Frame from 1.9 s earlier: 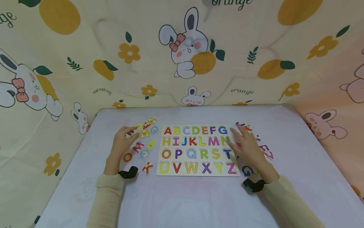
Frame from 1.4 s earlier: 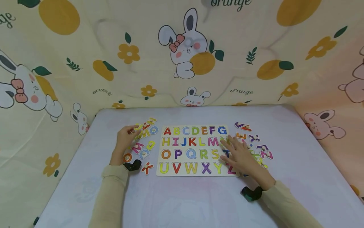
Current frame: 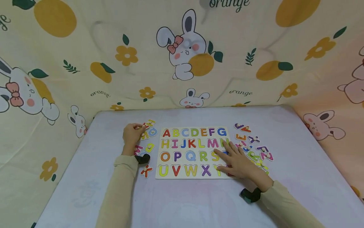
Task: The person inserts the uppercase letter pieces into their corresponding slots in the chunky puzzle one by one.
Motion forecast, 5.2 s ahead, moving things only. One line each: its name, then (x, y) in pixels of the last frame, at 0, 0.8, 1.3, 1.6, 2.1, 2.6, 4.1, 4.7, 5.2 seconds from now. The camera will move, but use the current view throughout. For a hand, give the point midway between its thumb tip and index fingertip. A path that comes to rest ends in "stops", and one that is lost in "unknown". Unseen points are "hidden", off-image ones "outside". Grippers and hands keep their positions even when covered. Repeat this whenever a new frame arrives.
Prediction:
red letter A piece: (145, 127) (150, 128) (162, 134) (166, 134) stops
left hand: (147, 126) (154, 127) (165, 132) (168, 133) (169, 134) (170, 132) (154, 146) (154, 146) (157, 144)

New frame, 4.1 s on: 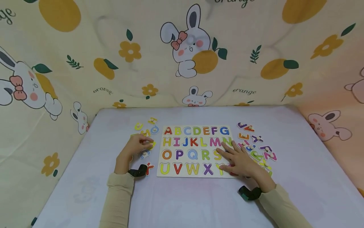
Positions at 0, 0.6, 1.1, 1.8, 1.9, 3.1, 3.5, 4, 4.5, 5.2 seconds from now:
yellow letter B piece: (153, 144) (152, 145) (157, 143) (170, 137) (172, 135) (178, 131) stops
left hand: (156, 144) (155, 144) (159, 142) (172, 137) (174, 135) (181, 130) (180, 131) (180, 132) (173, 136) (149, 150)

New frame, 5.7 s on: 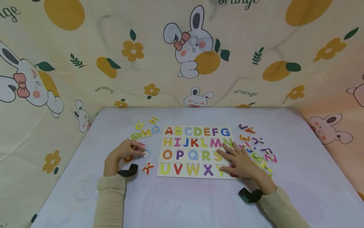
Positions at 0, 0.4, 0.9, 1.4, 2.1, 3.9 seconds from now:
light blue letter C piece: (146, 153) (147, 153) (150, 150) (168, 140) (183, 132) (188, 131)
left hand: (147, 152) (148, 153) (153, 148) (171, 138) (186, 130) (163, 126)

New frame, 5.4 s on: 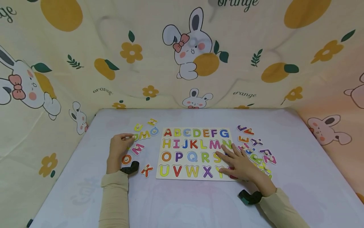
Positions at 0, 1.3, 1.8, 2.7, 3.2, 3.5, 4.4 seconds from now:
green letter D piece: (135, 137) (166, 133) (183, 133) (197, 133) stops
left hand: (137, 136) (169, 132) (186, 132) (200, 132) (201, 133) (201, 133) (186, 154)

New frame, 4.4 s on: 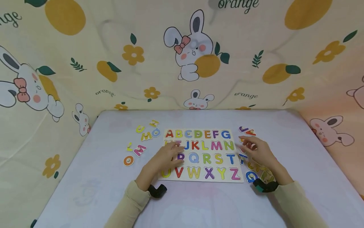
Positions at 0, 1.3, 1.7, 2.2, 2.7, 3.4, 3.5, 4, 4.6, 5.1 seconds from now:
orange letter E piece: hidden (243, 138) (233, 136) (219, 136) (209, 134) stops
right hand: (243, 142) (247, 138) (238, 137) (225, 135) (215, 133) (211, 134) (211, 134) (218, 137) (239, 147) (239, 156)

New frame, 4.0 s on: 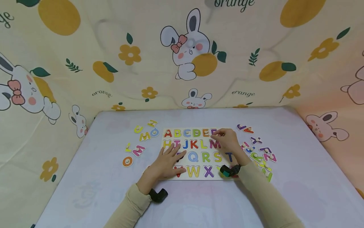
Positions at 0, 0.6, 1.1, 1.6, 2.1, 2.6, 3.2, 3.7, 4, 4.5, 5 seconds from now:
purple letter F piece: (265, 150) (265, 150) (265, 150) (265, 150) (264, 150) (262, 145) (242, 137) (222, 133) (214, 132) stops
left hand: (190, 161) (186, 158) (173, 150) (189, 161) (190, 162) unknown
right hand: (216, 135) (237, 145) (237, 154) (267, 149) (270, 150) (268, 145) (248, 137) (227, 132) (219, 131) stops

